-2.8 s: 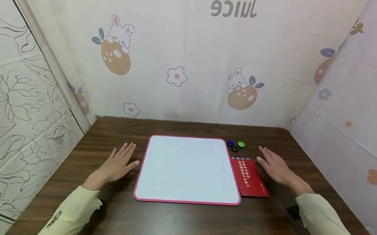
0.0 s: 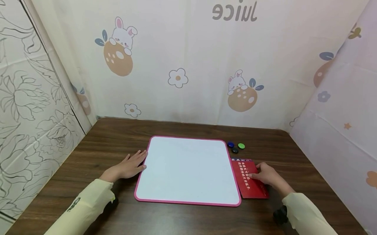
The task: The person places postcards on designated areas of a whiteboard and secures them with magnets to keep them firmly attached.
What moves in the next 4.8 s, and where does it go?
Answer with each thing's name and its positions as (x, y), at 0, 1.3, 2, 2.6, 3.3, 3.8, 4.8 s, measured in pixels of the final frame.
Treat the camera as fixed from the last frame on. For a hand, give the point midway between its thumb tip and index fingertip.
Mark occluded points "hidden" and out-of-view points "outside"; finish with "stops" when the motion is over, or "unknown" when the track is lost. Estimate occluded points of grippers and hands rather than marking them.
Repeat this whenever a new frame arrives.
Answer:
red postcard with white text: (250, 180) (252, 177) (250, 175) (245, 170) (235, 168) (227, 169) (223, 170)
right hand: (261, 173) (264, 170) (263, 167) (258, 163) (248, 162) (239, 162) (236, 163)

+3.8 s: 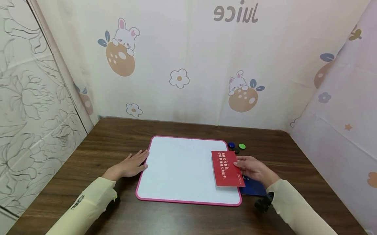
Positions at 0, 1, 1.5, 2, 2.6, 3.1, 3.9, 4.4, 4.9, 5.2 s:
red postcard with white text: (227, 168) (224, 170) (223, 170) (223, 171) (221, 170) stops
right hand: (240, 162) (236, 163) (237, 164) (237, 165) (235, 164) (234, 165) (233, 166) (233, 167) (235, 163) (239, 157)

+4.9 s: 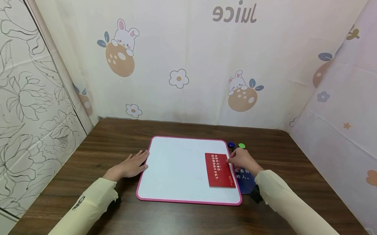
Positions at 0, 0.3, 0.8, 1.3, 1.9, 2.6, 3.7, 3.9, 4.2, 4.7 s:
green round magnet: (242, 146) (242, 146) (242, 146) (242, 146) (242, 146) (241, 145) (242, 146) (241, 146) (239, 146) (234, 145)
right hand: (235, 162) (239, 156) (243, 149) (250, 142) (252, 144) (250, 144) (249, 145) (248, 145) (245, 145) (241, 143)

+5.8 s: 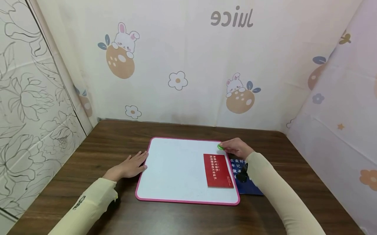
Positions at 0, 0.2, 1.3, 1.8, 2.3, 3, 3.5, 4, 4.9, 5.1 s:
green round magnet: (221, 147) (219, 148) (215, 153) stops
right hand: (227, 144) (224, 146) (221, 150) (221, 151) (221, 152) (220, 151) (220, 152) (221, 152) (225, 151) (230, 151)

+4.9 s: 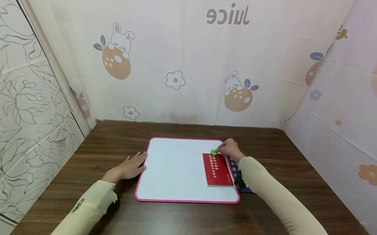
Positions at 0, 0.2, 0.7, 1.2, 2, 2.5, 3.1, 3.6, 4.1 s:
blue postcard with white text: (237, 171) (237, 171) (237, 171) (237, 171) (237, 171) (250, 176) (250, 177) (253, 178) (254, 177)
right hand: (223, 149) (229, 149) (240, 150) (250, 155) (258, 163) stops

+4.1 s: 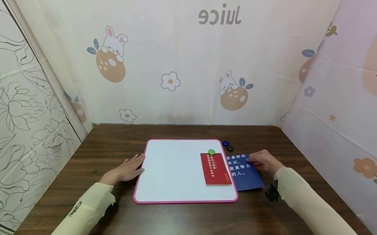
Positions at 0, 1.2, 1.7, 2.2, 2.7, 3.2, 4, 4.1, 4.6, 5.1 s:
blue postcard with white text: (244, 172) (242, 167) (233, 165) (218, 162) (212, 161) (206, 161) (196, 162) (195, 162) (189, 163) (187, 164)
right hand: (256, 159) (255, 158) (244, 156) (230, 153) (224, 151) (219, 151) (208, 152) (208, 152) (203, 152) (201, 154)

